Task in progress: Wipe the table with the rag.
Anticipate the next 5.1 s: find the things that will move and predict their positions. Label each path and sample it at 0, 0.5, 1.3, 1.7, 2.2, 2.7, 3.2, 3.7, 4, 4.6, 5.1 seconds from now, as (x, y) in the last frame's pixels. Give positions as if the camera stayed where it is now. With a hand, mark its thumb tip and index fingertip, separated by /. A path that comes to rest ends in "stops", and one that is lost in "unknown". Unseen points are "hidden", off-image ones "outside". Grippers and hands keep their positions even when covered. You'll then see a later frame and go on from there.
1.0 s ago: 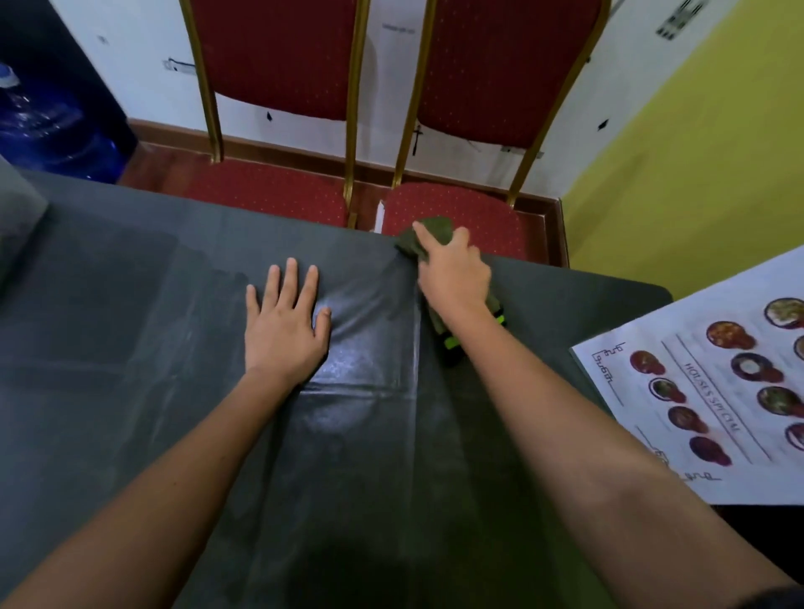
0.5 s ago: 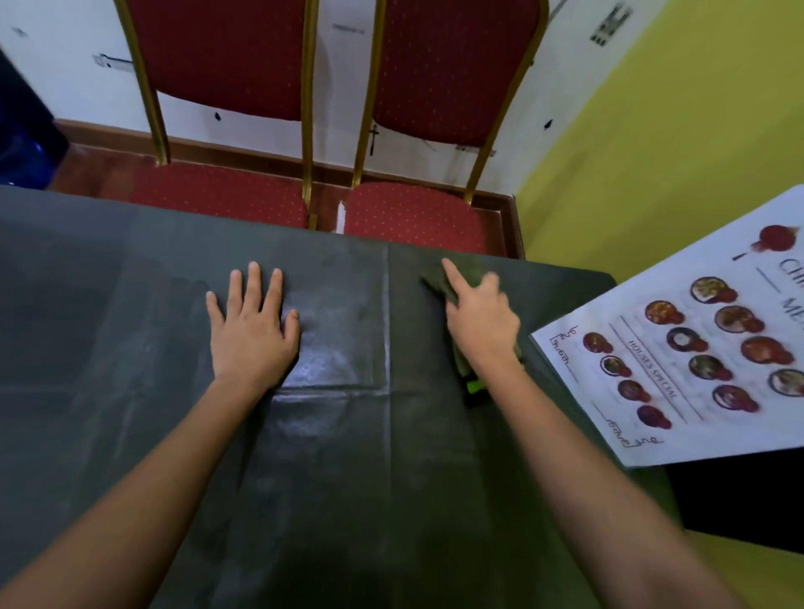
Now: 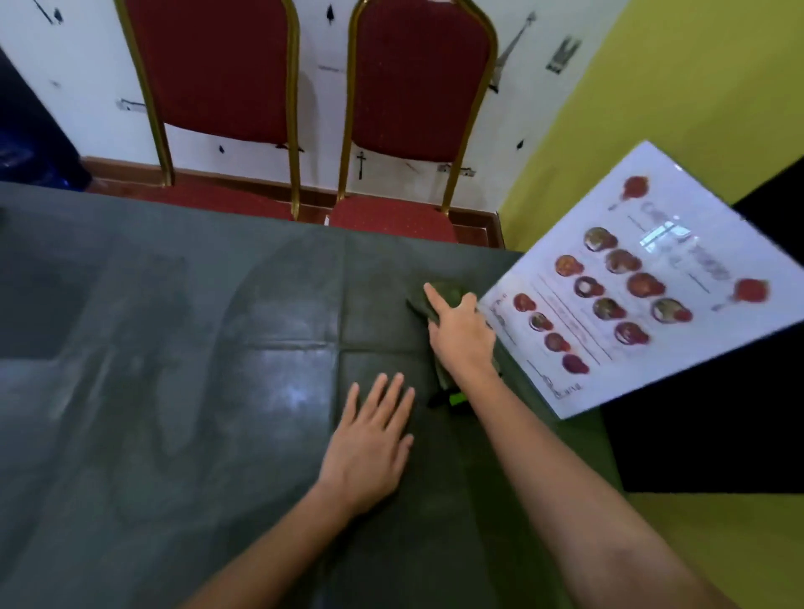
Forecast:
dark green rag with lime stripe: (454, 347) (605, 568) outside (574, 529) (580, 534) (388, 498) (293, 523) (197, 607) (237, 365) (169, 334) (115, 321)
left hand: (407, 437)/(401, 398) (441, 522)/(416, 475) (387, 561)/(369, 504) (387, 556)/(368, 499) (385, 568)/(368, 510) (153, 606)/(123, 553) outside outside outside outside outside
right hand: (431, 319)/(430, 282) (584, 509)/(590, 460) outside (545, 483)/(539, 436) (544, 492)/(533, 443) (351, 498)/(312, 475) (266, 536)/(202, 538) outside (190, 350)/(160, 315) (115, 327)/(77, 296) (63, 318)/(9, 298)

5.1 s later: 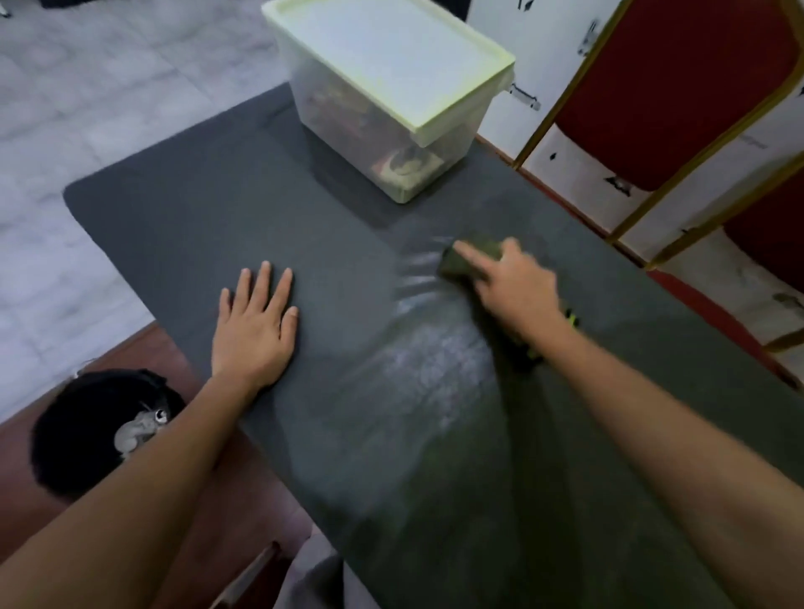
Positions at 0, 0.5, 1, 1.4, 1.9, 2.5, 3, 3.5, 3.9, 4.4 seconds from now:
dark green rag with lime stripe: (505, 299) (380, 371) (582, 272) (529, 340) outside (481, 608) outside outside outside outside
left hand: (291, 307)/(285, 272) (287, 310)/(285, 274) (286, 307)/(284, 272) (303, 361)/(300, 320) (285, 389)/(280, 347) (284, 384)/(281, 343) (455, 540)/(468, 473) outside/(510, 545) outside outside
right hand: (474, 273)/(458, 237) (351, 376)/(315, 342) (562, 246)/(559, 215) (521, 298)/(521, 267) (587, 571)/(609, 516) (428, 593)/(429, 518) outside outside outside outside

